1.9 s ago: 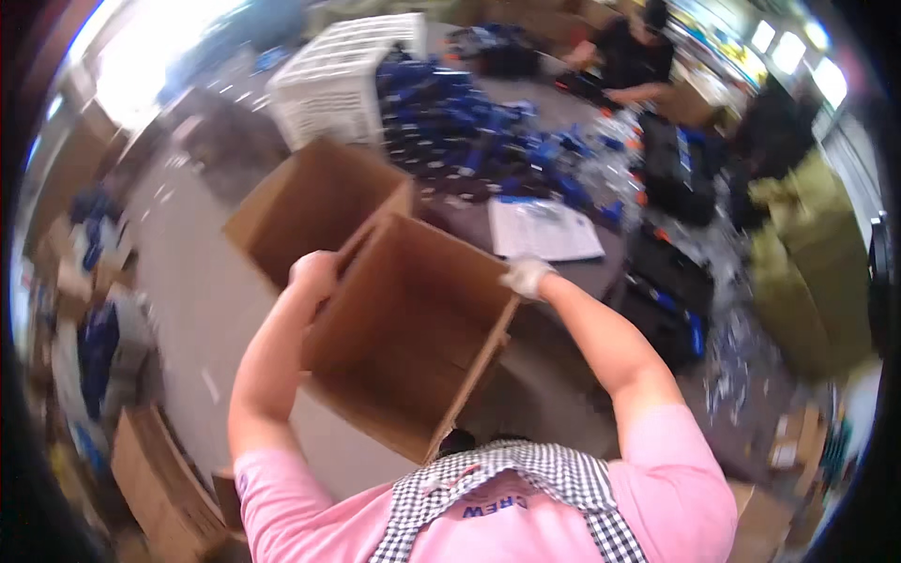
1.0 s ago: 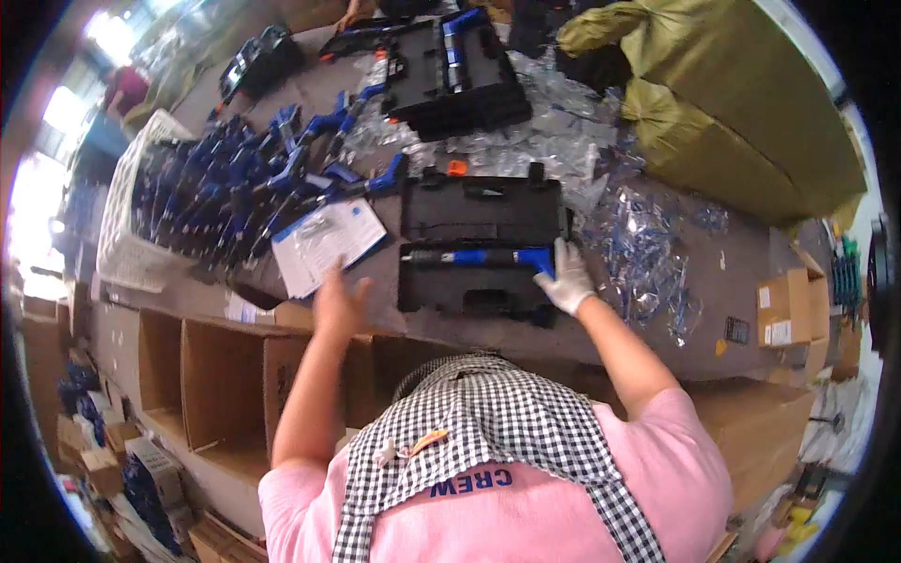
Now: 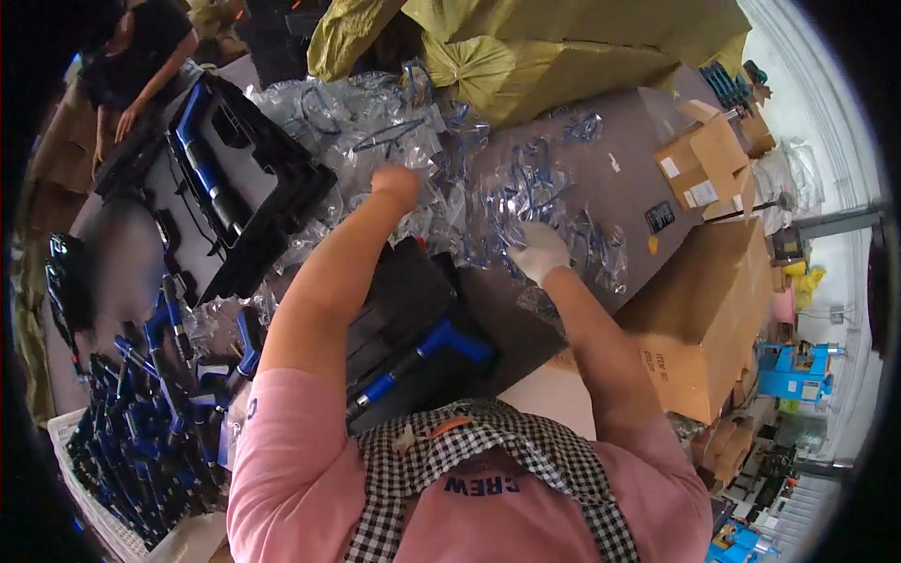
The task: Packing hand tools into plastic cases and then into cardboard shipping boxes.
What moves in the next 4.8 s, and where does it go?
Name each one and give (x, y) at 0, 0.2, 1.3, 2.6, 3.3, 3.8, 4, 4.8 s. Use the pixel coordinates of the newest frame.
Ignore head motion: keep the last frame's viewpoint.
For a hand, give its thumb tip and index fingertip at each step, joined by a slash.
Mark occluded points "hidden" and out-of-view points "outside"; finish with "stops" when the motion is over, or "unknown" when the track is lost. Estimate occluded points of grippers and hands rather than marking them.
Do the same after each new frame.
black plastic tool case: (411, 338) (411, 338) (411, 338) (411, 338) (411, 338) (387, 337) (387, 352) (407, 374)
white and blue instruction sheet: (283, 475) (283, 475) (283, 475) (356, 395) (375, 373) (376, 374) (380, 372) hidden
clear bag of metal parts: (401, 172) (391, 161) (388, 413) hidden hidden (385, 432) (385, 432) hidden
bagged blue safety glasses: (518, 229) (515, 203) (415, 381) hidden hidden hidden hidden hidden
left hand: (406, 189)/(400, 180) (397, 181)/(389, 172) (402, 413)/(398, 407) (415, 389)/(400, 384) (393, 355)/(372, 324) (280, 327)/(273, 327) (271, 338)/(257, 331) (382, 451)/(373, 437)
right hand: (510, 249)/(524, 231) (508, 235)/(513, 213) (437, 380)/(431, 371) (383, 330)/(382, 329) (425, 359)/(396, 318) (427, 382)/(412, 365) (425, 375)/(416, 364) (506, 372)/(498, 351)

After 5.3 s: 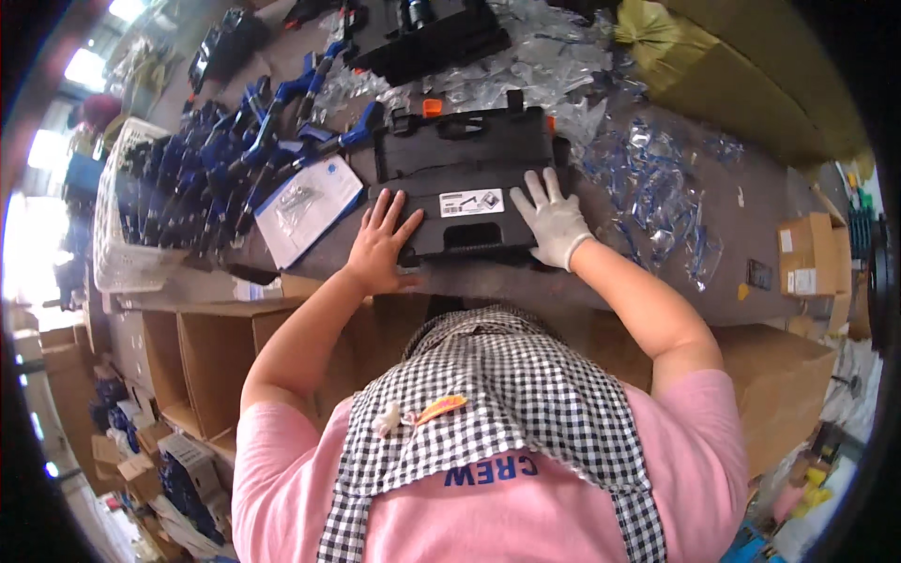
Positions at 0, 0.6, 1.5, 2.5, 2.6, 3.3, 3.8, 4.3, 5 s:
open cardboard shipping box: (232, 369) (232, 369) (232, 369) (245, 374) (242, 351) (240, 362) stops
black plastic tool case: (465, 218) (467, 217) (210, 367) (300, 368) (282, 338) hidden hidden hidden hidden
black plastic tool case: (462, 141) (462, 141) (462, 141) (462, 141) (462, 141) (465, 185) (483, 198) (473, 197) (473, 197)
clear bag of metal parts: hidden hidden hidden hidden hidden hidden hidden (532, 48) (428, 236)
bagged blue safety glasses: hidden hidden hidden hidden hidden hidden hidden (627, 175) (485, 220)
left hand: (414, 277)/(422, 211) (439, 263)/(446, 216) (234, 389)/(236, 393) (313, 360)/(308, 364) (282, 346)/(280, 358) (352, 146)/(350, 129) (534, 107)/(512, 91) (532, 56)/(524, 57) (443, 245)/(436, 248)
right hand: (539, 245)/(519, 191) (542, 245)/(526, 192) (332, 352)/(291, 330) (290, 362)/(291, 361) (275, 350)/(271, 347) (529, 247)/(531, 222) (549, 242)/(563, 208) (608, 191)/(620, 172) (522, 231)/(503, 213)

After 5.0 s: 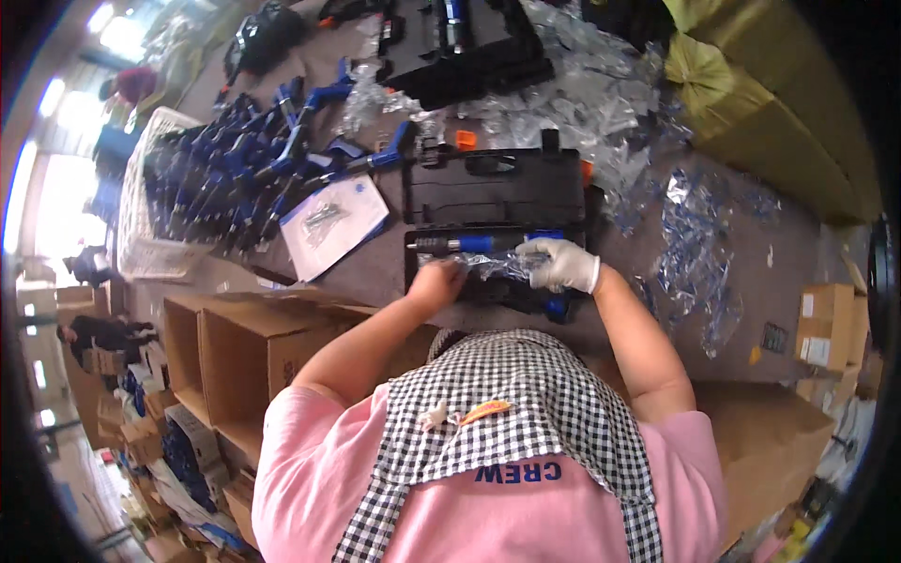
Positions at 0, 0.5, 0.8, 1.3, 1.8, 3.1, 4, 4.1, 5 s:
white and blue instruction sheet: (332, 225) (332, 225) (332, 225) (332, 225) (335, 223) (329, 225) (222, 209) (222, 209) (331, 227)
left hand: (461, 276)/(454, 277) (453, 283)/(450, 273) (450, 285)/(449, 263) (417, 247)/(400, 229) (376, 238)/(362, 210) (375, 211)/(372, 211) (218, 393)/(257, 383) (199, 396)/(261, 382) (352, 230)/(351, 233)
right hand: (540, 279)/(523, 255) (524, 263)/(522, 257) (515, 279)/(507, 257) (513, 294)/(509, 257) (527, 258)/(540, 221) (516, 264)/(511, 235) (507, 256)/(498, 232) (504, 255)/(495, 231) (491, 254)/(484, 237)

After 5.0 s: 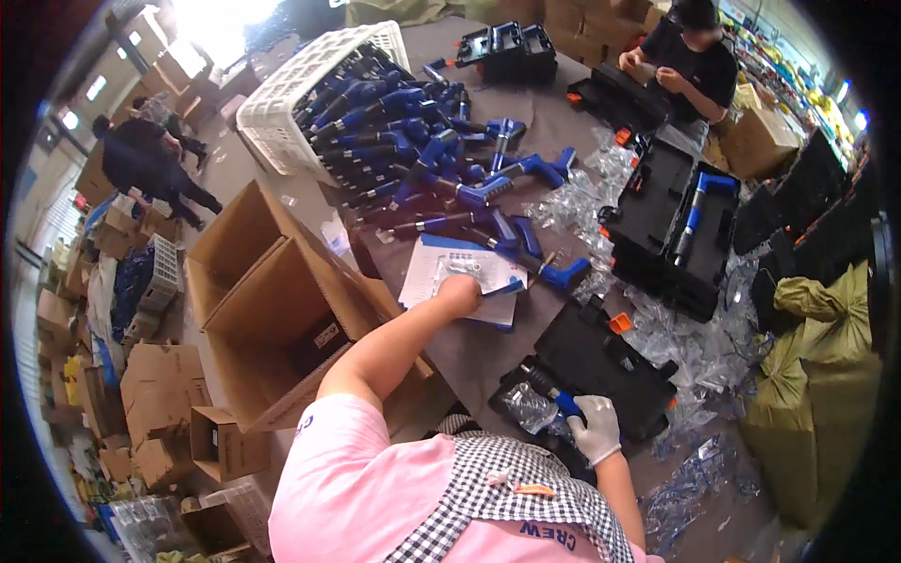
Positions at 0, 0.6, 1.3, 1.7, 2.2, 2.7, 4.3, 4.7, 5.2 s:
black plastic tool case: (580, 387) (580, 387) (580, 387) (582, 399) (574, 425) (562, 425) (268, 307) (347, 368) (370, 387)
white and blue instruction sheet: (462, 281) (578, 366) (589, 395) (590, 391) hidden hidden hidden hidden hidden
left hand: (476, 300)/(471, 300) (558, 409)/(566, 396) (578, 415)/(597, 389) (584, 300)/(570, 285) (522, 418)/(545, 392) (493, 419)/(541, 390) (266, 340)/(260, 336) (359, 394)/(356, 391) (388, 381)/(395, 379)
right hand: (573, 418)/(578, 403) (627, 384)/(612, 369) (617, 423)/(653, 401) (562, 441)/(574, 423) (578, 433)/(588, 423) (564, 484)/(598, 440) (470, 427)/(471, 398) (369, 377)/(369, 372) (386, 397)/(386, 393)

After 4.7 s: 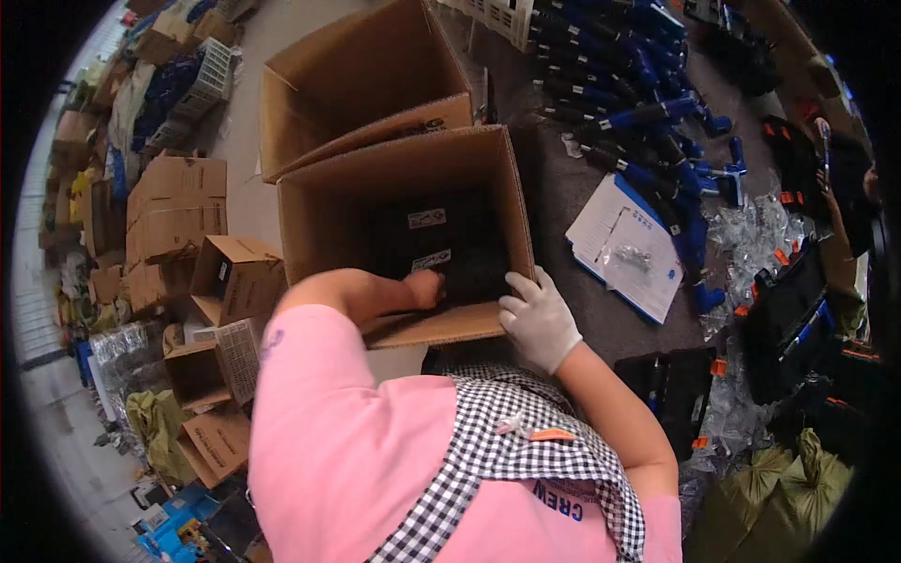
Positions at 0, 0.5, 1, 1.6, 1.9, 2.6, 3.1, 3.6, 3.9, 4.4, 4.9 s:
open cardboard shipping box: (404, 232) (405, 248) (524, 315) stops
black plastic tool case: (439, 267) (443, 284) (424, 279) hidden hidden hidden hidden hidden hidden hidden hidden
black tool case with orange latches: (664, 398) (664, 398) (664, 398) (647, 397) (642, 391) (650, 412) stops
clear bag of metal parts: hidden hidden hidden hidden hidden (741, 466) (618, 397) (626, 412) (623, 404) (626, 411) (627, 413)
bagged blue safety glasses: hidden hidden hidden hidden hidden (685, 487) (630, 441) (632, 449) (633, 444) (633, 445) (653, 454)
left hand: (438, 298)/(433, 291) (461, 281)/(467, 279) (424, 228)/(418, 226) (680, 276)/(696, 261) (640, 366)/(654, 337) (723, 437)/(729, 444) (601, 368)/(598, 362) (601, 395)/(616, 379) (600, 395)/(600, 381) (585, 418)/(596, 393) (627, 298)/(639, 276)
right hand: (513, 327)/(510, 317) (515, 349)/(516, 344) (575, 358)/(591, 338) (589, 452)/(618, 449) (591, 461)/(610, 447) (669, 469)/(673, 475) (614, 440)/(632, 427) (618, 444)/(630, 442) (622, 440)/(624, 436) (608, 450)/(629, 439) (642, 450)/(659, 445)

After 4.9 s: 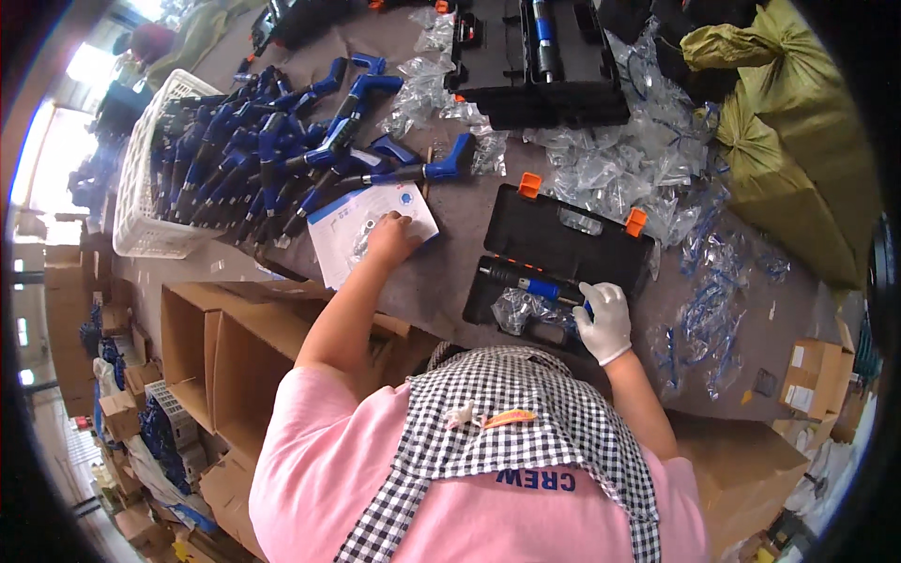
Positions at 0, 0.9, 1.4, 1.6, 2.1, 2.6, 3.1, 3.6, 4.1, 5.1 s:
white and blue instruction sheet: (370, 232) (384, 231) (541, 272) (557, 279) (561, 276) (561, 278) (559, 275) (559, 276) (556, 272) (425, 232)
left hand: (421, 245)/(411, 223) (360, 212)/(356, 214) (545, 320)/(543, 312) (564, 324)/(566, 293) (559, 327)/(570, 299) (564, 337)/(579, 309) (569, 330)/(590, 303) (571, 338)/(588, 304) (576, 325)/(584, 303) (450, 276)/(463, 239)
right hand: (581, 309)/(586, 288) (559, 311)/(559, 293) (580, 279)/(574, 278) (592, 288)/(595, 290) (599, 280)/(591, 281) (597, 282)/(592, 282) (596, 280)/(591, 280) (594, 280)/(588, 281) (593, 276)/(588, 279) (595, 294)/(597, 278)

